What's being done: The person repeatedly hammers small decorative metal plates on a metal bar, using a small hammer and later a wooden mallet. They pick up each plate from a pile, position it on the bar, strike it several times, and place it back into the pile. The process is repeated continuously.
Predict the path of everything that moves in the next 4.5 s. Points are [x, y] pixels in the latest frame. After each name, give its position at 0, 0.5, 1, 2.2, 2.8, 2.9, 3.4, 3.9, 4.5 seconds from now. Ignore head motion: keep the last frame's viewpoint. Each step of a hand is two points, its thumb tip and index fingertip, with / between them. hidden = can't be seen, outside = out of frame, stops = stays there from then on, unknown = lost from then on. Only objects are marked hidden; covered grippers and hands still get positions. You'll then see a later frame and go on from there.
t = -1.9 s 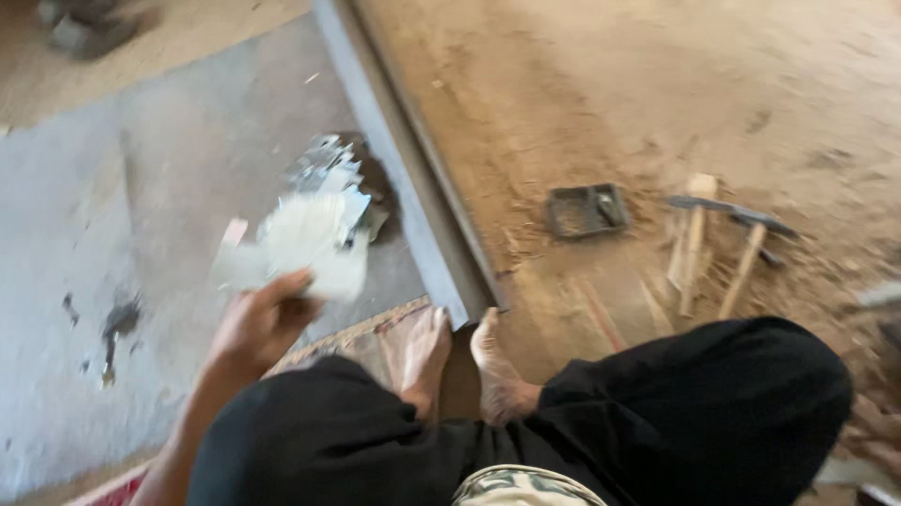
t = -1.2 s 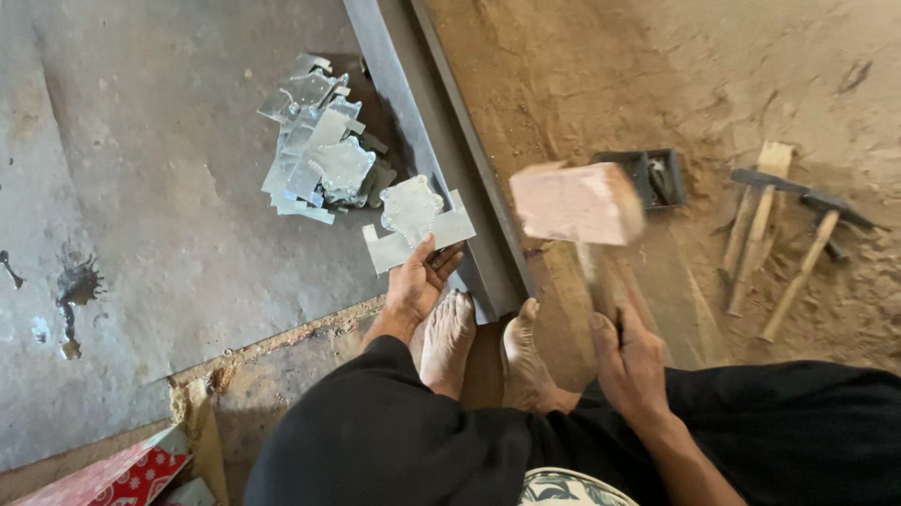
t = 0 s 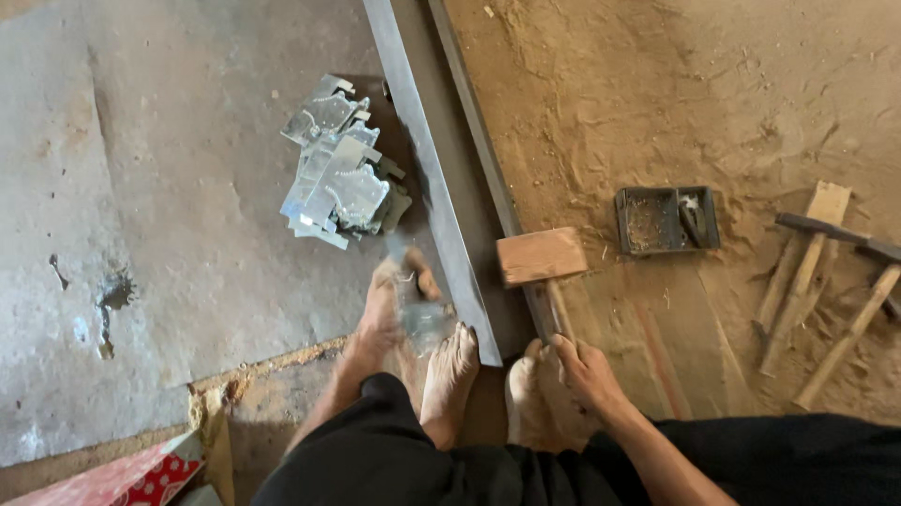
wooden mallet: [542, 261] [692, 258] [534, 250] [509, 139] [472, 47] [473, 59] [553, 129] [565, 101] [512, 176]
decorative metal plate: [417, 302] [448, 293] [450, 295] [195, 299] stops
decorative metal plate: [351, 190] [351, 190] [351, 190] [391, 170] [410, 171] [400, 162] [414, 179] stops
left hand: [415, 261]/[429, 256] [453, 262]/[453, 245] [453, 263]/[451, 249] [362, 179]/[375, 171] [430, 213]/[449, 224] [424, 194]/[436, 193] [437, 195]/[443, 198] [438, 195]/[439, 206] [440, 202]/[441, 207]
right hand: [559, 339]/[561, 364] [613, 348]/[604, 350] [572, 321]/[564, 348] [512, 236]/[510, 253] [479, 197]/[498, 201] [491, 191]/[512, 195] [569, 235]/[567, 249] [563, 212]/[548, 229] [553, 245]/[541, 266]

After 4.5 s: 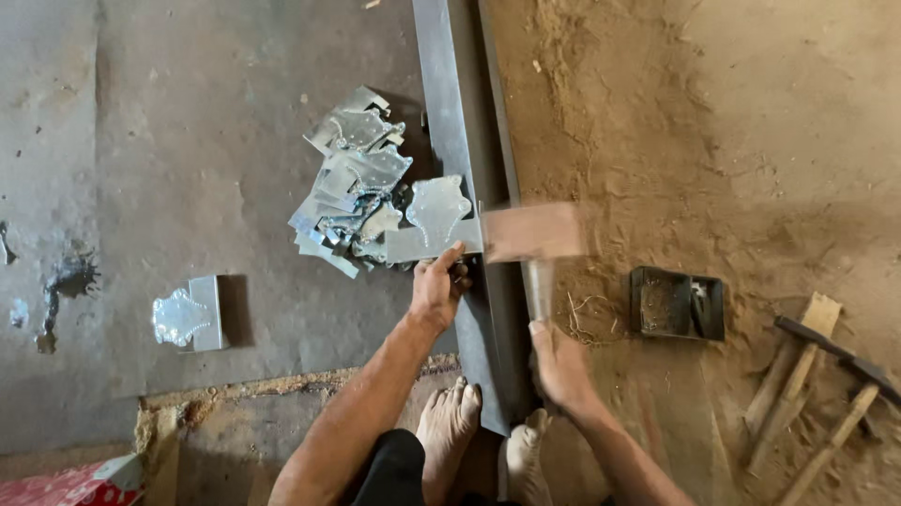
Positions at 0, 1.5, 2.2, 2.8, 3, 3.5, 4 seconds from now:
wooden mallet: [535, 239] [569, 223] [530, 256] [529, 258] [528, 256] [557, 191] [609, 146]
decorative metal plate: [435, 221] [450, 271] [210, 313] stops
decorative metal plate: [370, 170] [370, 170] [370, 170] [360, 159] [335, 167] [417, 281] [471, 247]
left hand: [458, 250]/[457, 255] [469, 241]/[463, 224] [300, 216]/[284, 189] [330, 207]/[341, 195] [297, 191]/[293, 182] [359, 279]/[368, 266] [395, 307]/[445, 288]
right hand: [567, 317]/[549, 333] [573, 299]/[570, 324] [529, 336]/[527, 358] [528, 339]/[527, 362] [528, 337]/[526, 358] [514, 324]/[522, 311] [523, 275]/[549, 279]

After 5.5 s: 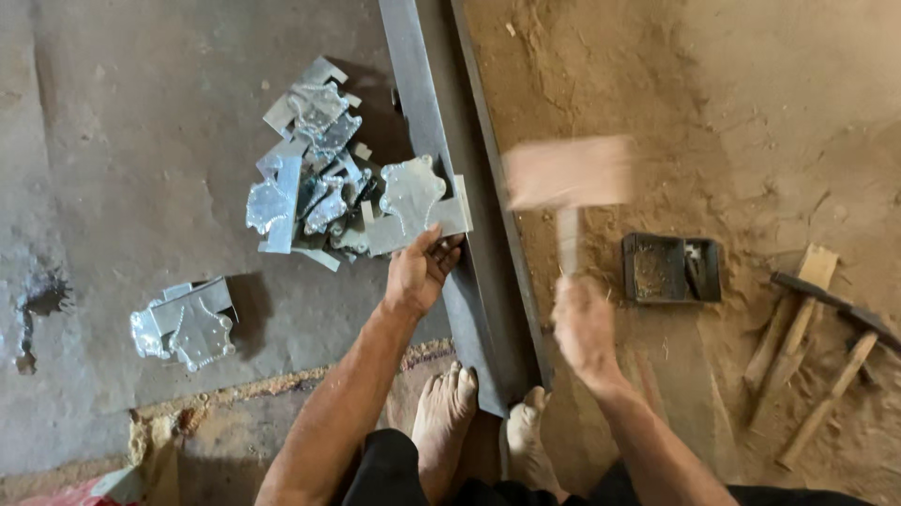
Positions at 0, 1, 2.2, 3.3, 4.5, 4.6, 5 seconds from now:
wooden mallet: [567, 181] [528, 238] [514, 223] [516, 228] [574, 145] [571, 170] [748, 238]
decorative metal plate: [415, 208] [444, 255] [437, 265] [192, 353] stops
decorative metal plate: [273, 204] [273, 204] [273, 204] [273, 204] [426, 224] [426, 222] [424, 230]
left hand: [433, 229]/[441, 226] [444, 221]/[437, 202] [442, 233]/[441, 209] [250, 214]/[250, 238] [439, 241]/[445, 232] [435, 240]/[437, 228] [429, 247]/[437, 239]
right hand: [570, 281]/[558, 291] [544, 324]/[541, 343] [531, 308]/[541, 333] [519, 311]/[526, 331] [550, 276]/[559, 282] [567, 286]/[572, 295] [603, 334]/[581, 343]

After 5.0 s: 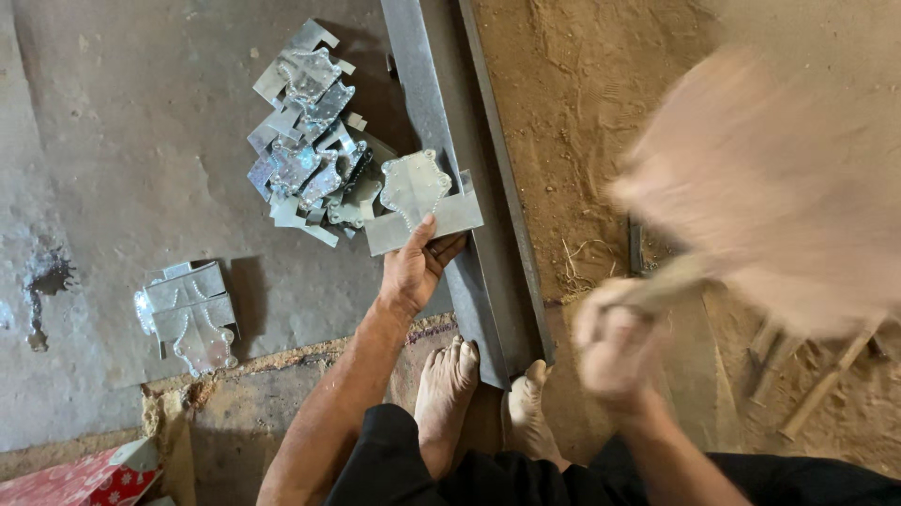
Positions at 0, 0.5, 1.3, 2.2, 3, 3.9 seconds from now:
wooden mallet: [760, 204] [524, 196] [527, 216] [745, 155] [523, 187] [527, 184]
decorative metal plate: [421, 202] [418, 198] [439, 239] [442, 242] [269, 268] [318, 257]
left hand: [427, 220]/[435, 212] [430, 216]/[436, 206] [434, 201]/[422, 209] [452, 208]/[447, 190] [231, 241]/[250, 244] [274, 250]/[281, 240]
right hand: [603, 306]/[582, 316] [573, 279]/[564, 284] [546, 300]/[540, 324] [621, 259]/[601, 281] [514, 274]/[522, 291] [515, 276]/[524, 283]

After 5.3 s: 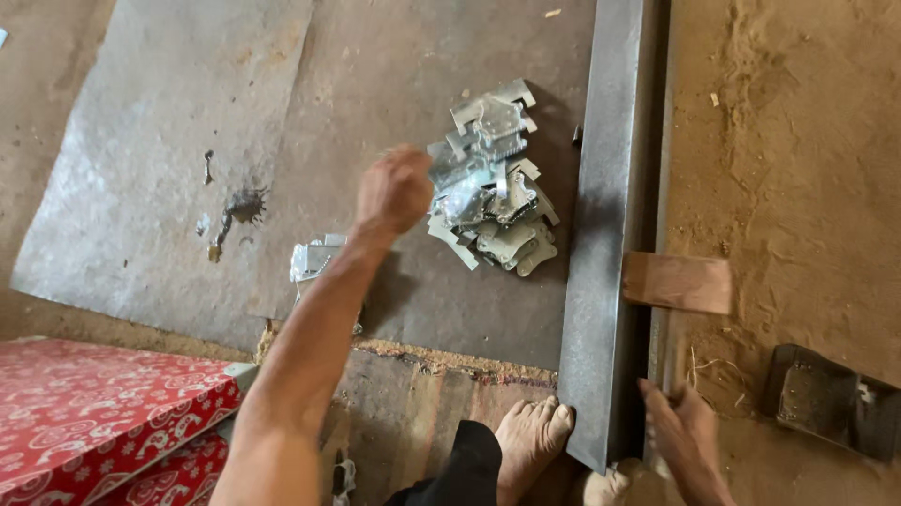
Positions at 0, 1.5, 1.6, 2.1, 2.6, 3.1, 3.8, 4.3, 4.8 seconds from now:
wooden mallet: [677, 288] [757, 292] [811, 287] [879, 290] [762, 311] [829, 317] outside [711, 290] [670, 291]
decorative metal plate: [459, 169] [573, 262] [574, 262] [574, 265] [571, 265] [588, 317] [580, 316] [532, 345] [471, 349]
left hand: [421, 173]/[425, 170] [573, 281]/[581, 274] [574, 282]/[581, 274] [574, 281]/[585, 278] [572, 287]/[581, 284] [612, 283]/[613, 267] [599, 286]/[599, 271] [566, 306]/[572, 292] [443, 221]/[453, 209]
right hand: [648, 384]/[647, 393] [738, 418]/[724, 421] [779, 426]/[757, 420] [782, 400]/[731, 406] [711, 399]/[685, 410] [775, 418]/[748, 442] [774, 412]/[736, 425] [684, 382]/[672, 411] [642, 374]/[635, 400]

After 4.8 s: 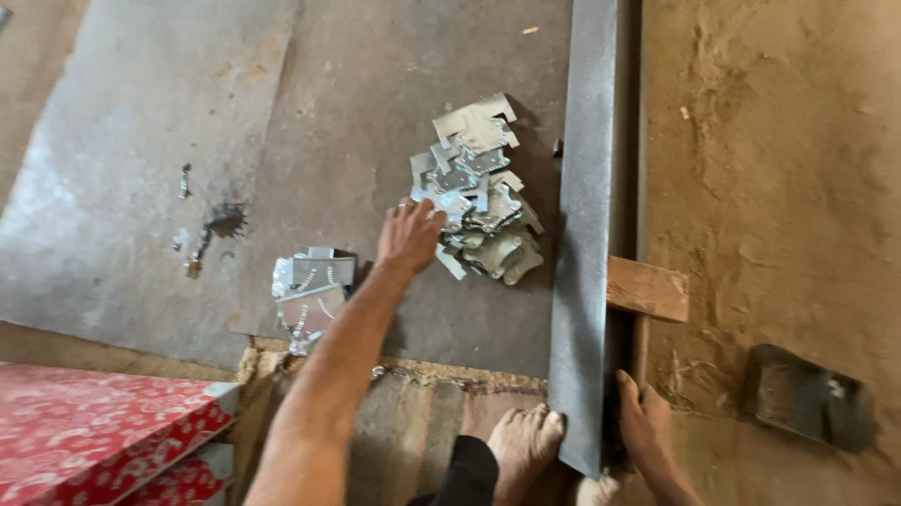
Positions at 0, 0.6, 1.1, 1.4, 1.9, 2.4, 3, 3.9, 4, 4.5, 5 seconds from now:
wooden mallet: [648, 294] [690, 265] [746, 247] [707, 271] [814, 344] outside outside [794, 337] outside [736, 309] [787, 304]
decorative metal plate: [466, 357] [385, 364] stops
decorative metal plate: [448, 211] [493, 322] [561, 334] [554, 286] [550, 281] [550, 279] [550, 280] [546, 284] [535, 326] [562, 323] [559, 320]
left hand: [428, 231]/[437, 219] [474, 273]/[474, 277] [567, 389]/[579, 388] [559, 308]/[568, 306] [551, 301]/[560, 296] [553, 300]/[562, 297] [552, 300]/[561, 297] [547, 274]/[558, 278] [560, 272]/[572, 279] [589, 283]/[589, 267] [584, 282]/[584, 267]
right hand: [625, 375]/[619, 401] [618, 391]/[622, 380] [617, 364]/[643, 375] [667, 388]/[682, 401] [738, 450]/[730, 443] [791, 423]/[756, 431] [751, 467]/[721, 463] [720, 419]/[702, 430] [751, 414]/[737, 421] [698, 421]/[696, 433] [714, 408]/[694, 421]

